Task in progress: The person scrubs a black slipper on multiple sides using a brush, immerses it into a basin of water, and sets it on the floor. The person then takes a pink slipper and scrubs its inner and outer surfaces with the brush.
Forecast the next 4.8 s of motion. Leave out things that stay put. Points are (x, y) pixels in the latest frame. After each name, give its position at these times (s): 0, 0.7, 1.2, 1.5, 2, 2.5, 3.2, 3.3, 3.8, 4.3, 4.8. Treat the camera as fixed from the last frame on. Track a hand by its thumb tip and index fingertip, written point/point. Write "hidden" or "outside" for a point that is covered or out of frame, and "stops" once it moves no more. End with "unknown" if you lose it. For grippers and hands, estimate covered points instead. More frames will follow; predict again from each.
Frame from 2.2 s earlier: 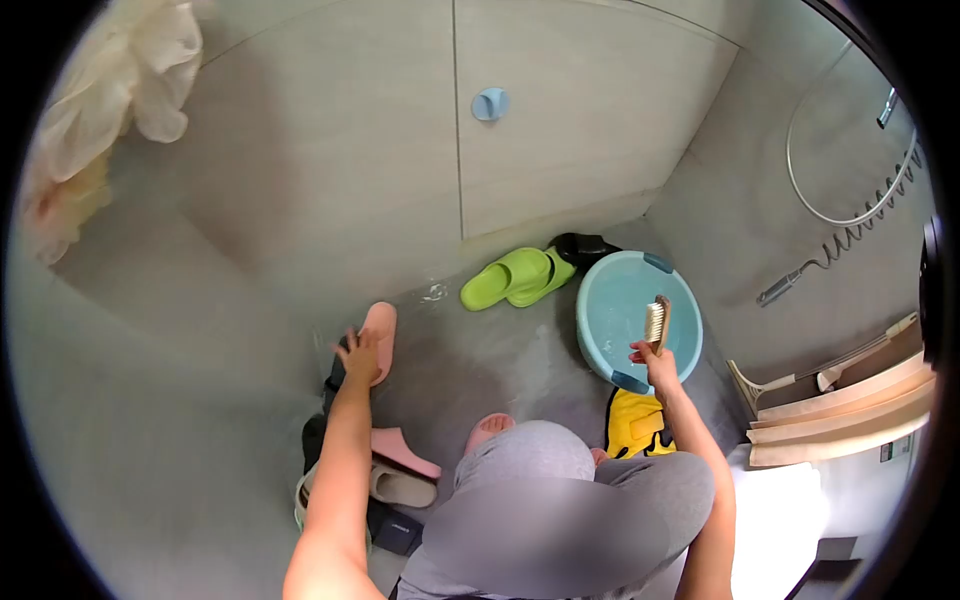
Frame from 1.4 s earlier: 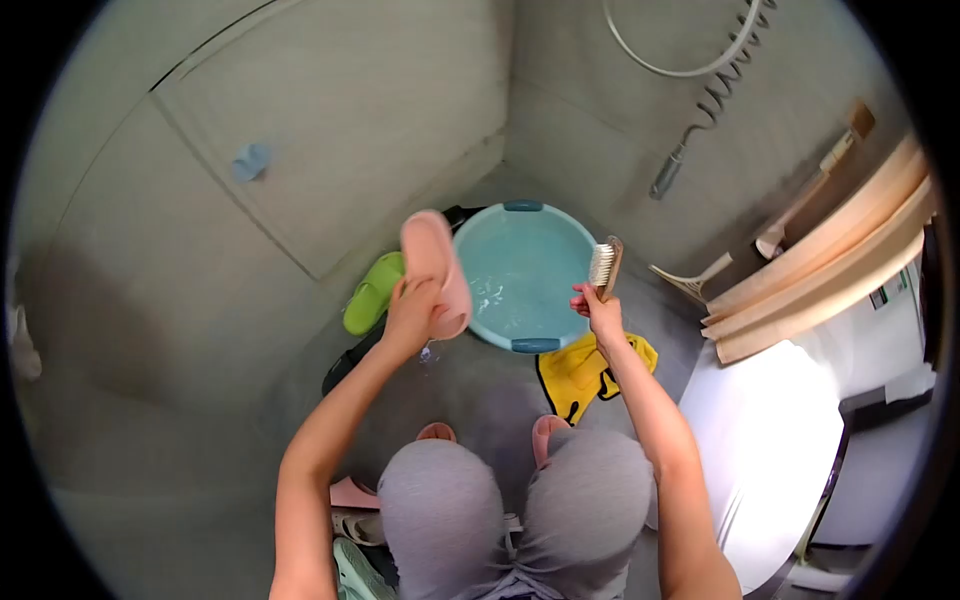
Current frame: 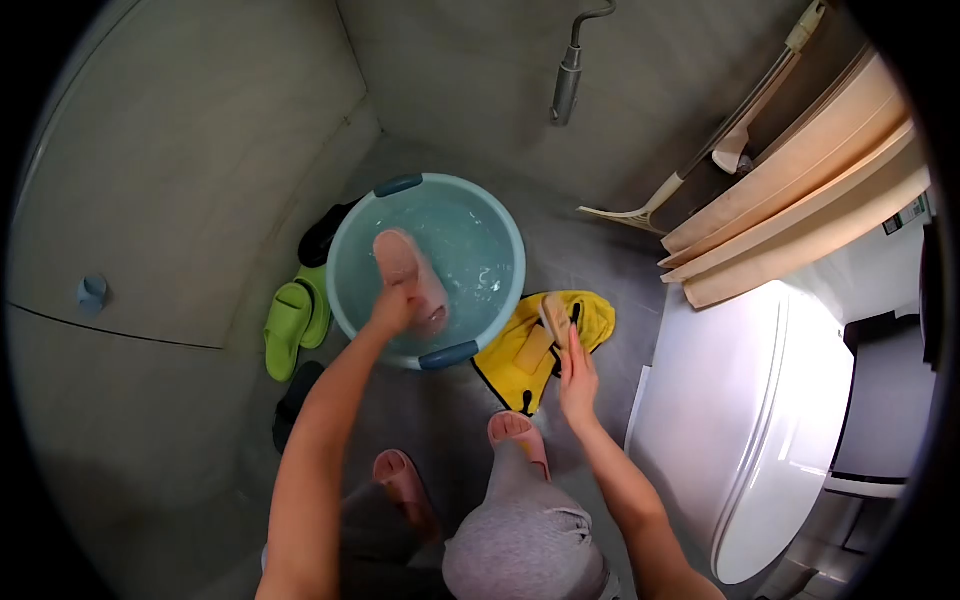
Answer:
pink slipper: (411, 280) (408, 265) (413, 266) (331, 265) (175, 358) (211, 344) (193, 370) (200, 360) (213, 354) (200, 356) (188, 358)
wooden scrub brush: (559, 325) (550, 349) (527, 373) (570, 347) (155, 398) (192, 358) (183, 344) (191, 315) (178, 391) (204, 271) (189, 322)
left hand: (421, 303)/(415, 291) (426, 267)/(419, 264) (398, 251)/(396, 242) (305, 258)/(313, 236) (129, 398)/(160, 328) (139, 379)/(208, 304) (148, 397)/(260, 331) (161, 384)/(271, 326) (174, 370)/(250, 304) (214, 365)/(223, 327) (187, 362)/(183, 320)
right hand: (562, 352)/(571, 326) (562, 375)/(561, 349) (545, 391)/(538, 369) (580, 375)/(584, 347) (237, 435)/(164, 404) (261, 394)/(207, 360) (262, 381)/(195, 342) (272, 363)/(205, 316) (270, 412)/(199, 390) (269, 329)/(222, 257) (271, 375)/(211, 319)

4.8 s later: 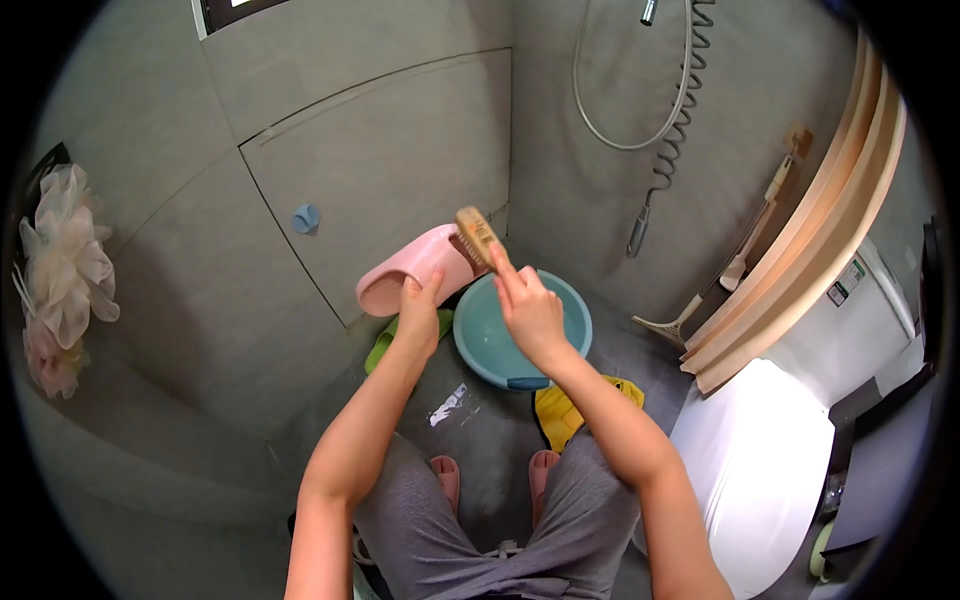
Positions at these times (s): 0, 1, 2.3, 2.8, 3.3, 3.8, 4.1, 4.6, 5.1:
pink slipper: (426, 270) (444, 287) (440, 287) (440, 284) (445, 260) (433, 257) (443, 259) (490, 269) (500, 301)
wooden scrub brush: (482, 242) (457, 266) (468, 248) (475, 253) (520, 221) (508, 238) (521, 222) (558, 223) (563, 219)
left hand: (439, 265)/(436, 252) (408, 259)/(436, 251) (409, 255)/(428, 246) (432, 265)/(435, 255) (447, 263)/(448, 249) (441, 260)/(439, 245) (458, 266)/(456, 250) (463, 273)/(479, 267) (468, 278)/(519, 301)
right hand: (500, 280)/(499, 243) (480, 315)/(470, 276) (490, 295)/(482, 253) (491, 298)/(491, 255) (521, 265)/(535, 222) (513, 285)/(525, 240) (526, 272)/(544, 227) (535, 249)/(531, 260) (546, 245)/(545, 260)

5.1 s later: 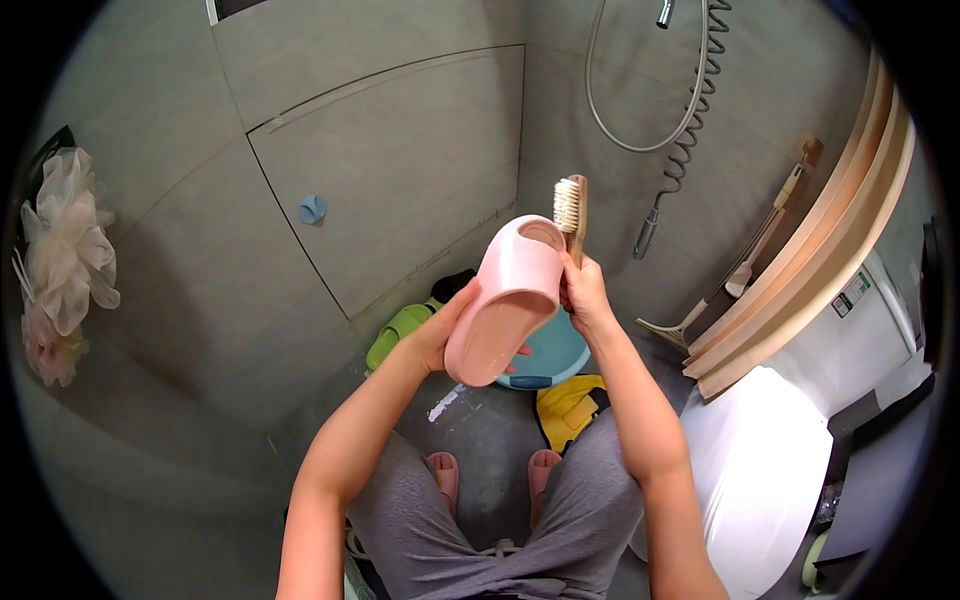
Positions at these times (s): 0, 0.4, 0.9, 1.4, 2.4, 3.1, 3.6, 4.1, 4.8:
pink slipper: (507, 300) (425, 249) (479, 267) (426, 253) (432, 252) (473, 262) (478, 260) (451, 257) (426, 249)
wooden scrub brush: (573, 219) (483, 263) (501, 268) (445, 280) (465, 261) (498, 266) (504, 262) (466, 277) (492, 240)
left hand: (476, 276)/(526, 301) (388, 243)/(444, 229) (452, 256)/(490, 253) (392, 247)/(443, 238) (407, 242)/(441, 236) (484, 297)/(484, 268) (483, 302)/(484, 267) (460, 292)/(447, 247) (425, 262)/(419, 237)
right hand: (556, 245)/(554, 260) (511, 308)/(512, 261) (508, 289)/(506, 256) (466, 337)/(463, 290) (493, 311)/(482, 273) (502, 296)/(502, 261) (509, 283)/(508, 248) (483, 321)/(478, 282) (509, 293)/(505, 255)

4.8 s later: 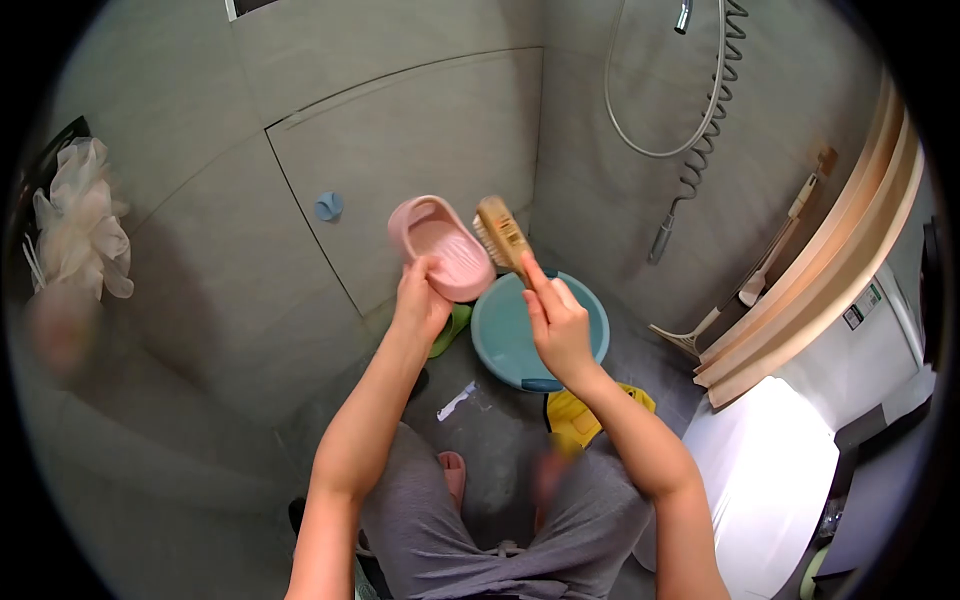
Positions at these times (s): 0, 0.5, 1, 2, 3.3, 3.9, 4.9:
pink slipper: (441, 249) (425, 251) (440, 244) (488, 282) stops
wooden scrub brush: (507, 242) (475, 265) (468, 269) (550, 228) (505, 270) (491, 264) (487, 267)
left hand: (440, 261)/(434, 236) (427, 260)/(431, 251) (429, 259)/(443, 253) (456, 277)/(460, 259) (443, 257)/(476, 252) (429, 246)/(464, 240) (426, 248)/(466, 242)
right hand: (523, 295)/(520, 257) (508, 318)/(494, 281) (509, 315)/(495, 280) (580, 272)/(576, 238) (519, 306)/(514, 288) (521, 299)/(510, 274) (511, 305)/(503, 280)

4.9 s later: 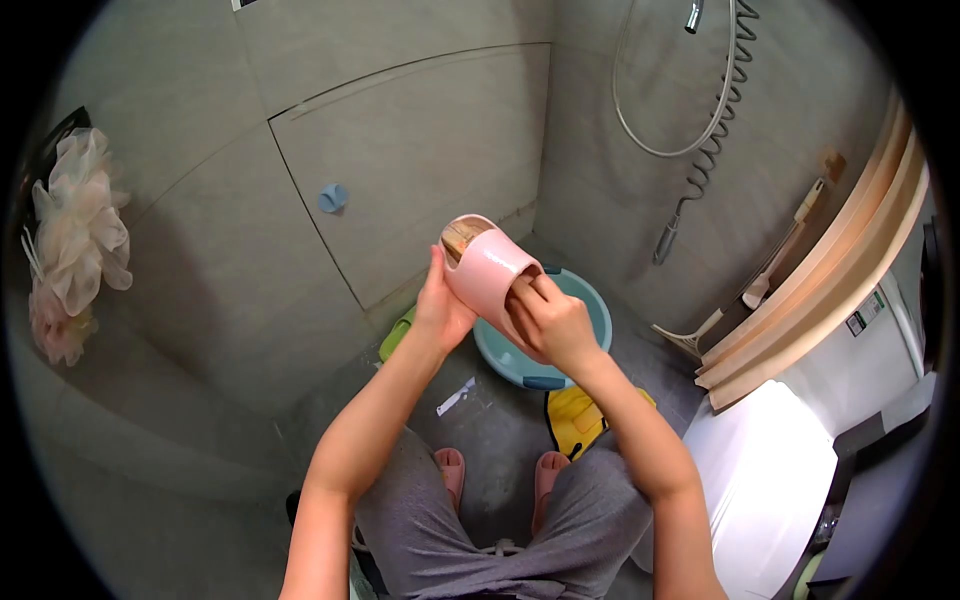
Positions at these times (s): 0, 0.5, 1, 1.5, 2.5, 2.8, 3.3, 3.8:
pink slipper: (497, 279) (489, 276) (465, 265) (438, 258) (462, 262) (454, 255) (472, 259) (440, 250)
wooden scrub brush: (492, 264) (491, 254) (493, 286) (471, 287) (476, 278) (474, 274) (491, 264) (464, 275)
left hand: (430, 242)/(471, 237) (426, 241)/(453, 228) (399, 234)/(435, 226) (363, 235)/(397, 223) (427, 250)/(462, 243) (421, 243)/(458, 238) (449, 245)/(492, 243) (406, 237)/(459, 232)
right hand: (516, 303)/(508, 277) (517, 299)/(513, 272) (515, 311)/(506, 290) (511, 325)/(498, 293) (488, 298)/(484, 273) (495, 308)/(490, 283) (507, 290)/(501, 268) (496, 324)/(486, 281)

